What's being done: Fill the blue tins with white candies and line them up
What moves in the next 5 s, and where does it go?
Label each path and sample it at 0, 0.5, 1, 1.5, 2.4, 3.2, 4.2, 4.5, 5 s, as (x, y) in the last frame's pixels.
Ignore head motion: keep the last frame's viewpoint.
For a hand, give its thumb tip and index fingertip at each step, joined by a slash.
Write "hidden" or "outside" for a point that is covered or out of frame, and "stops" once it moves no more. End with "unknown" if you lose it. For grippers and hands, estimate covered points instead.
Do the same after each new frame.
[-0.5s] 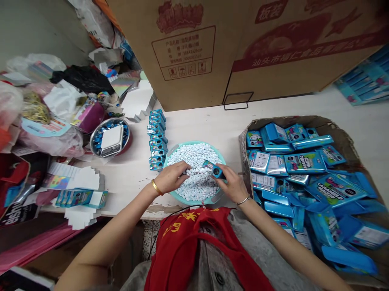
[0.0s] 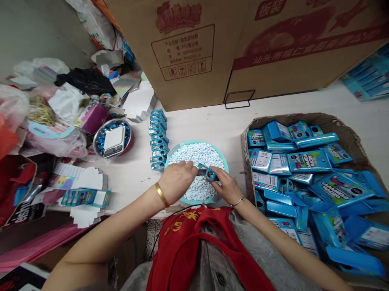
metal scoop: (201, 171) (196, 171) (195, 170) (195, 167) (195, 177) (147, 185) (175, 192) (189, 189) (194, 176)
blue candy tin: (207, 172) (223, 167) (217, 168) (212, 171) (206, 173) (154, 189) (157, 172) stops
blue candy tin: hidden hidden hidden hidden hidden hidden (243, 239) (234, 245) (232, 203)
left hand: (189, 173)/(189, 175) (193, 177)/(196, 174) (189, 176)/(191, 171) (184, 172)/(186, 171) (187, 182)/(190, 182) (154, 197)/(151, 191) (170, 196)/(172, 193) (186, 194)/(187, 193) (196, 177)/(197, 174)
right hand: (210, 180)/(208, 168) (223, 175)/(225, 164) (217, 177)/(217, 165) (213, 178)/(212, 166) (209, 181)/(207, 169) (254, 198)/(250, 187) (264, 234)/(246, 221) (246, 263)/(235, 231) (239, 204)/(241, 196)

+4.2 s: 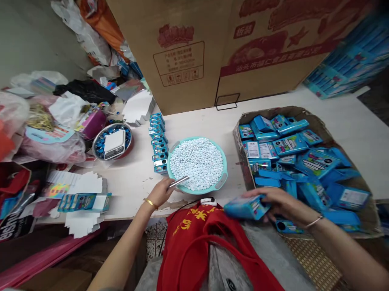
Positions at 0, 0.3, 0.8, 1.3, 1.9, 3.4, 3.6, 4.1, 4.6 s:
metal scoop: (179, 182) (192, 180) (195, 169) (195, 162) (202, 157) (205, 156) (202, 153) (198, 161) (197, 159)
blue candy tin: (246, 208) (239, 214) (233, 181) (228, 158) (206, 161) (209, 160) (210, 158) (221, 155) (218, 156)
left hand: (174, 186)/(177, 184) (189, 185)/(190, 185) (197, 170)/(198, 166) (192, 167)/(193, 163) (193, 160)/(196, 159) (196, 158)/(198, 159) (189, 154)/(190, 156) (193, 168)/(198, 164) (190, 164)/(193, 160)
right hand: (264, 197)/(247, 193) (251, 224)/(239, 204) (239, 179)/(240, 175) (226, 163)/(228, 156) (211, 165)/(208, 158) (212, 163)/(208, 156) (212, 163)/(211, 156) (222, 160)/(223, 153) (219, 161)/(219, 154)

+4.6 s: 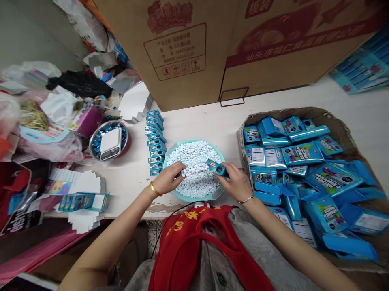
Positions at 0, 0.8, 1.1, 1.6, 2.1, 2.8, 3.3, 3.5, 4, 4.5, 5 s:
metal scoop: (193, 171) (197, 172) (181, 177) (196, 174) (200, 170) (194, 178) (150, 185) (156, 177) (175, 193) (194, 176) (195, 176)
blue candy tin: (217, 168) (206, 170) (214, 167) (223, 166) (206, 171) (197, 184) (150, 191) (158, 181) stops
blue candy tin: hidden hidden hidden hidden hidden hidden hidden hidden (238, 225) (235, 205) (250, 180)
left hand: (185, 177)/(189, 171) (184, 173)/(188, 172) (176, 179)/(178, 179) (192, 179)/(193, 175) (188, 174)/(193, 171) (190, 189)/(189, 183) (150, 195)/(149, 189) (154, 187)/(153, 180) (171, 197)/(172, 195) (194, 181)/(197, 178) (198, 179)/(197, 174)
right hand: (218, 174)/(218, 165) (210, 176)/(207, 168) (215, 173)/(216, 164) (221, 171)/(223, 163) (208, 177)/(206, 168) (215, 182)/(216, 169) unknown

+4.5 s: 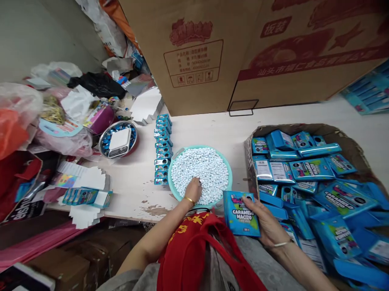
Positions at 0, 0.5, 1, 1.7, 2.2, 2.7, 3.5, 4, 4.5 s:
metal scoop: (198, 181) (200, 181) (199, 179) (205, 179) (185, 177) (197, 179) (208, 173) (200, 173) (203, 175)
blue candy tin: (241, 213) (256, 190) (262, 173) (212, 181) (222, 176) (230, 175) (215, 176) (236, 172) (224, 173)
cardboard box of blue tins: (318, 197) (323, 196) (334, 188) (329, 187) stops
left hand: (198, 186)/(201, 183) (202, 184)/(201, 179) (194, 185)/(195, 180) (193, 182)/(201, 174) (179, 180)/(182, 180) (196, 184)/(197, 180) (197, 176)/(198, 179) (198, 180)/(201, 177) (197, 181)/(199, 176)
right hand: (242, 198)/(239, 194) (254, 183)/(257, 182) (262, 168)/(266, 164) (214, 187)/(212, 177) (224, 183)/(225, 173) (229, 181)/(234, 171) (219, 183)/(216, 173) (236, 179)/(240, 170) (226, 180)/(225, 170)

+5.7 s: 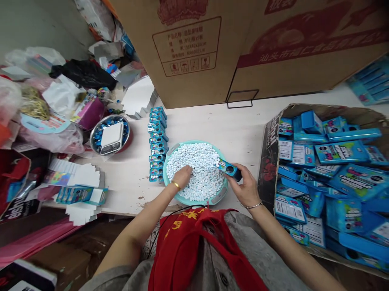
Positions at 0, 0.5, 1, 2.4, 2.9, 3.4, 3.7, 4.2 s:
metal scoop: (192, 169) (195, 174) (205, 175) (156, 186) (153, 191) (183, 196) (193, 188) (199, 184)
blue candy tin: (229, 169) (225, 170) (208, 175) (156, 189) (152, 189) stops
blue candy tin: hidden hidden hidden hidden hidden (247, 239) (235, 214) (235, 183)
left hand: (188, 175)/(191, 173) (190, 180)/(191, 174) (195, 177)/(194, 178) (154, 193)/(154, 188) (149, 199)/(150, 196) (176, 205)/(178, 201) (189, 194)/(190, 191) (196, 189)/(197, 183)
right hand: (227, 175)/(230, 166) (225, 176)/(226, 166) (211, 181)/(209, 171) unknown

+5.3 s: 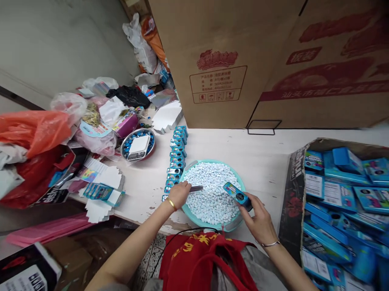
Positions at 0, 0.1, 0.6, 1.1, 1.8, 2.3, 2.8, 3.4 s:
metal scoop: (196, 188) (200, 190) (214, 191) (225, 192) (212, 188) (218, 191) (225, 190) (215, 193)
blue candy tin: (237, 195) (241, 194) (250, 193) (228, 193) (250, 192) (238, 191) (230, 193) (252, 191)
left hand: (188, 191)/(191, 191) (192, 193)/(196, 194) (206, 196)/(209, 191) (212, 193)/(216, 193) (210, 193)/(213, 191) (210, 194)/(212, 190) (212, 189)/(212, 191) (215, 197)/(216, 194)
right hand: (240, 205)/(241, 194) (245, 204)/(246, 193) (251, 202)/(255, 192) (235, 203)/(230, 190) (254, 203)/(255, 191) (244, 202)/(242, 190) (237, 203)/(234, 190) (255, 201)/(257, 191)

